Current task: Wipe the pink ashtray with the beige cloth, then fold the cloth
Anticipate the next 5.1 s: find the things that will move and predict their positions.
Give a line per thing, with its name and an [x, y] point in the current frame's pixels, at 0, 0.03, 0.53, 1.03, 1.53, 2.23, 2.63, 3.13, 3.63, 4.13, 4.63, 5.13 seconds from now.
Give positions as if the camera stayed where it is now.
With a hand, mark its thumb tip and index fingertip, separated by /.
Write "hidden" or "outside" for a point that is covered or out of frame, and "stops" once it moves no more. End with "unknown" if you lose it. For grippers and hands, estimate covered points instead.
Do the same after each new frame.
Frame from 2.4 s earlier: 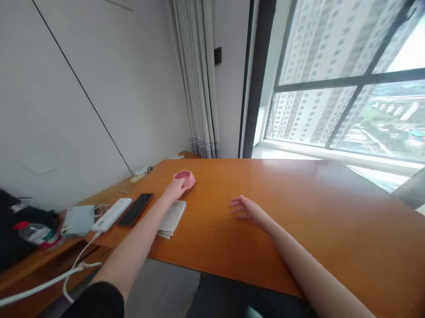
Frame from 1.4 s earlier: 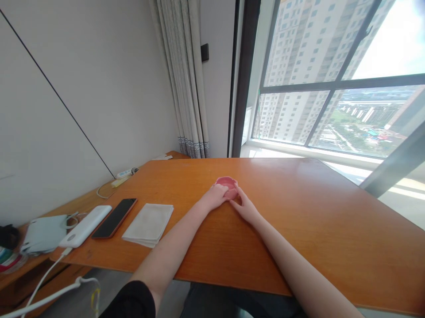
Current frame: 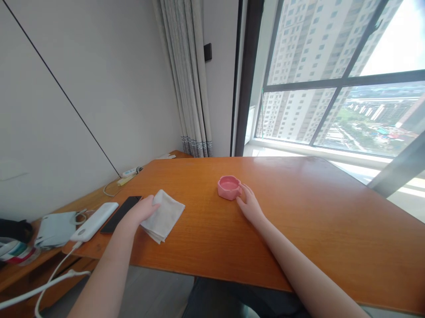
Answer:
pink ashtray: [229, 187] [229, 187] [229, 187] [229, 187] [228, 184] [219, 181] [220, 177] stops
beige cloth: [163, 216] [166, 213] [237, 182] [234, 185] [232, 187] [226, 188] [225, 186] [228, 186] stops
left hand: [160, 204]/[157, 205] [164, 202]/[160, 201] [226, 173]/[227, 170] [218, 181]/[218, 177] [222, 182]/[221, 178] [216, 180]/[213, 172] [218, 181]/[213, 172] [222, 181]/[215, 174] [225, 184]/[213, 172] [227, 185]/[212, 171] [224, 183]/[211, 168] [222, 183]/[209, 167]
right hand: [238, 196]/[238, 184] [239, 195]/[238, 185] [245, 184]/[235, 182] unknown

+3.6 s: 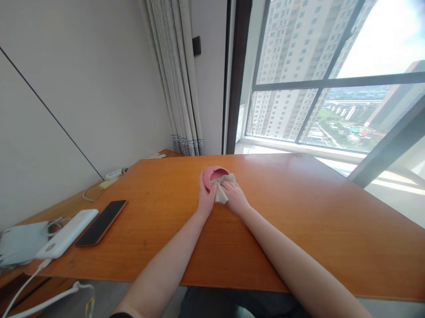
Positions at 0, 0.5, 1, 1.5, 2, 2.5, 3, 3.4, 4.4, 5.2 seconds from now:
pink ashtray: [214, 178] [216, 176] [213, 175] [214, 175] [214, 175] [215, 176] [214, 176] [214, 176] [220, 180] [225, 186]
beige cloth: [222, 187] [224, 188] [223, 187] [222, 188] [223, 187] [223, 188] [222, 188] [219, 189] [231, 178] [233, 177]
left hand: [217, 183]/[204, 171] [220, 184]/[204, 170] [216, 182]/[202, 167] [214, 182]/[200, 166] [216, 182]/[203, 165] [214, 180]/[205, 168] [217, 183]/[207, 169] [213, 180]/[207, 171] [211, 177]/[217, 173] [215, 178]/[225, 177]
right hand: [220, 191]/[219, 191] [220, 190]/[220, 192] [219, 190]/[217, 190] [218, 190]/[215, 190] [220, 190]/[215, 187] [219, 190]/[215, 189] [219, 189]/[213, 186] [218, 191]/[213, 190] [226, 184]/[229, 170] [232, 180]/[227, 177]

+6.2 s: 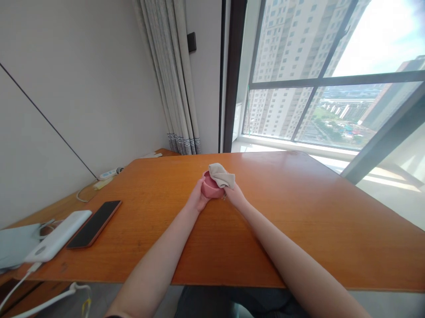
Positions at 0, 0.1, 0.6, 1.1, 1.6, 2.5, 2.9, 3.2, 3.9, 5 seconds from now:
pink ashtray: [212, 185] [209, 180] [223, 194] [214, 181] [214, 187] [208, 177] [222, 186] [217, 180] [218, 183] [224, 186]
beige cloth: [216, 179] [215, 179] [227, 179] [222, 178] [221, 175] [224, 186] [234, 174] [232, 176] [234, 175] [235, 173]
left hand: [206, 176]/[210, 173] [204, 175]/[205, 169] [214, 180]/[222, 182] [209, 177]/[206, 169] [208, 177]/[213, 175] [204, 176]/[201, 172] [214, 180]/[216, 178] [213, 178]/[210, 176] [211, 177]/[210, 174] [216, 181]/[219, 179]

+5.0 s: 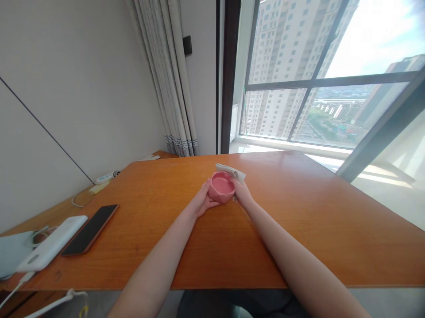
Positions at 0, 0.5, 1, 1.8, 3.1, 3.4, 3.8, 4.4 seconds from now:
pink ashtray: [222, 187] [210, 181] [213, 183] [210, 182] [216, 184] [217, 185] [223, 188] [222, 192]
beige cloth: [233, 174] [228, 180] [229, 176] [226, 186] [229, 190] [229, 189] [235, 186] [226, 187]
left hand: [214, 182]/[217, 180] [207, 179]/[204, 178] [207, 179]/[208, 178] [202, 178]/[205, 177] [203, 178]/[210, 182] [209, 180]/[210, 183] [207, 180]/[215, 189] [213, 183]/[217, 186]

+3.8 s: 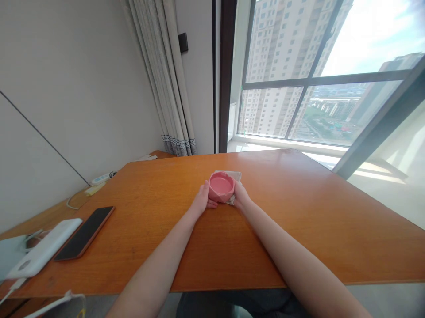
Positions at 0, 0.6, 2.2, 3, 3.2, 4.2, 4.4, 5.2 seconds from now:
pink ashtray: [221, 187] [219, 192] [256, 174] [272, 179] [276, 180] stops
beige cloth: [232, 185] [223, 186] [210, 200] [211, 200] [211, 200] [209, 189] stops
left hand: [205, 180]/[213, 189] [210, 183]/[215, 186] [223, 199]/[220, 193] [221, 205]/[221, 204] [220, 200]/[222, 200] [180, 195]/[177, 194] [182, 194]/[181, 192] [181, 193]/[182, 190]
right hand: [226, 177]/[223, 178] [227, 179]/[223, 180] [262, 173]/[259, 174] unknown

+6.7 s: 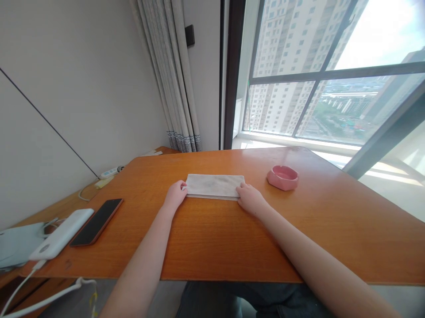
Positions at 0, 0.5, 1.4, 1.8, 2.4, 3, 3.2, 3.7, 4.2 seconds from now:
left hand: [185, 190]/[187, 187] [184, 192]/[186, 190] [209, 191]/[205, 182] [190, 187]/[182, 178] [187, 191]/[186, 189] [184, 180]/[181, 172] [196, 176]/[195, 172] [233, 196]/[238, 193] [235, 195]/[240, 190]
right hand: [241, 199]/[239, 197] [241, 201]/[240, 199] [224, 192]/[226, 184] [226, 193]/[227, 183] [223, 191]/[229, 181] [216, 195]/[220, 183] [215, 195]/[216, 187] [237, 188]/[238, 189] [237, 188]/[237, 190]

